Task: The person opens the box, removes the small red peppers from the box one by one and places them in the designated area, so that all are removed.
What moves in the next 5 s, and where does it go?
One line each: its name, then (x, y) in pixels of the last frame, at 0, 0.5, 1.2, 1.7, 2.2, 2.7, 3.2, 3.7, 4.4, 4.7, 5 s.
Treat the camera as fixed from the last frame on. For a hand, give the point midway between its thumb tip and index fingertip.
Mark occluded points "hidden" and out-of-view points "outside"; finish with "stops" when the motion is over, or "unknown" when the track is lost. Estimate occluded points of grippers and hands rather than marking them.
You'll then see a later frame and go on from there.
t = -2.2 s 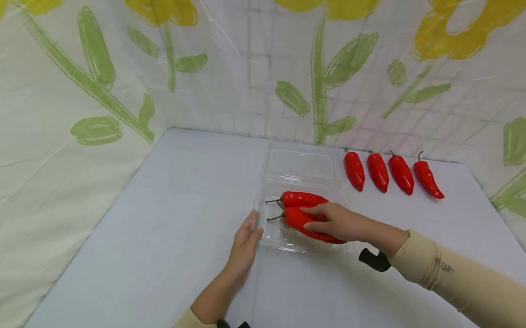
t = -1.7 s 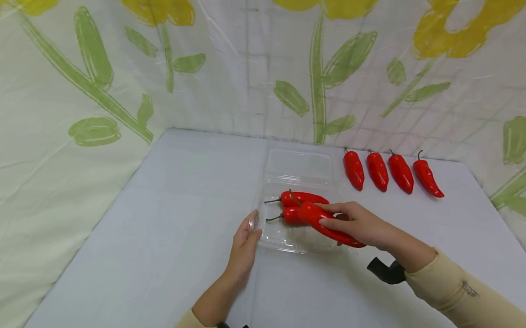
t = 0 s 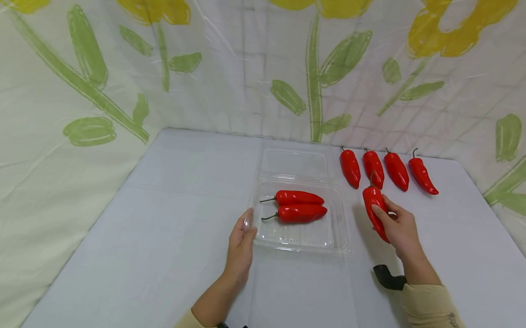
red pepper: (376, 213) (369, 214) (364, 218) (366, 218) (363, 219) stops
right hand: (375, 198) (369, 206) (364, 213) (366, 211) (365, 211) (366, 209) (358, 203) (348, 192) (317, 189) (308, 190) (298, 202)

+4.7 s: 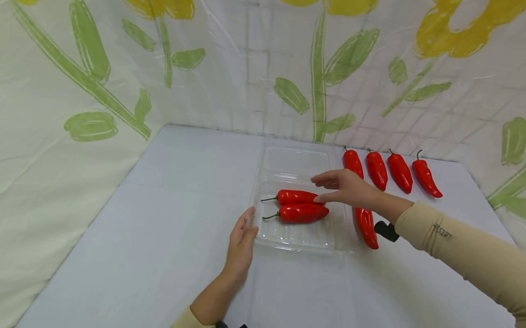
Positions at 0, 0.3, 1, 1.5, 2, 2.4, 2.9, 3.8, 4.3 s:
red pepper: (303, 213) (303, 213) (303, 216) (302, 219) (299, 218) (299, 217) (307, 213) (330, 209) (349, 212)
right hand: (310, 190) (300, 202) (294, 215) (290, 220) (287, 218) (286, 219) (293, 213) (319, 200) (341, 200)

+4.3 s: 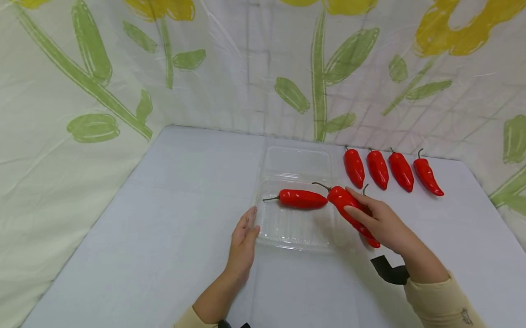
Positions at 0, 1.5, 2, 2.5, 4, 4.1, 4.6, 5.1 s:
red pepper: (350, 210) (413, 214) (408, 218) (401, 220) stops
right hand: (342, 199) (411, 202) (405, 208) (400, 211) (400, 209) (400, 206) (387, 189) (362, 179)

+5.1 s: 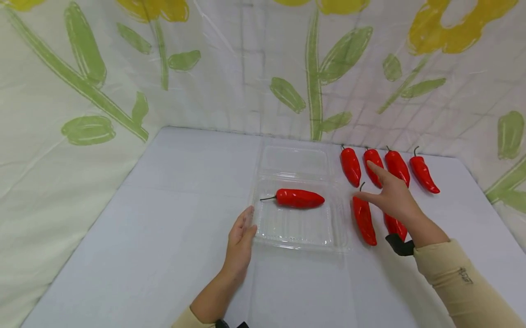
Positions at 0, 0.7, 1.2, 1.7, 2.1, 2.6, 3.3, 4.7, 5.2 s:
red pepper: (299, 198) (299, 198) (299, 198) (298, 198) (298, 198) (297, 198) (297, 208) (296, 203) (305, 196)
right hand: (358, 177) (317, 180) (300, 193) (293, 196) (291, 198) (290, 197) (285, 206) (280, 199) (292, 191)

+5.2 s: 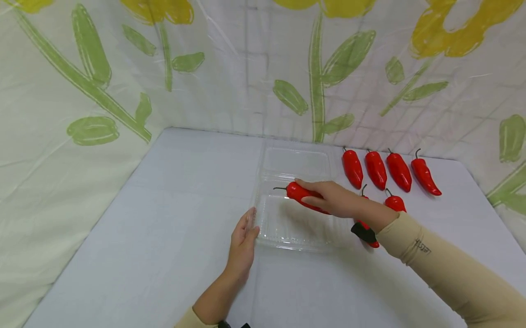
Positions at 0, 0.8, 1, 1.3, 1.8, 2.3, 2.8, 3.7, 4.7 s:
red pepper: (308, 198) (339, 199) (351, 200) (371, 203) (398, 206) (423, 207) (438, 210) (426, 222) (426, 222)
right hand: (295, 192) (330, 195) (343, 196) (364, 198) (391, 199) (417, 198) (436, 198) (422, 210) unknown

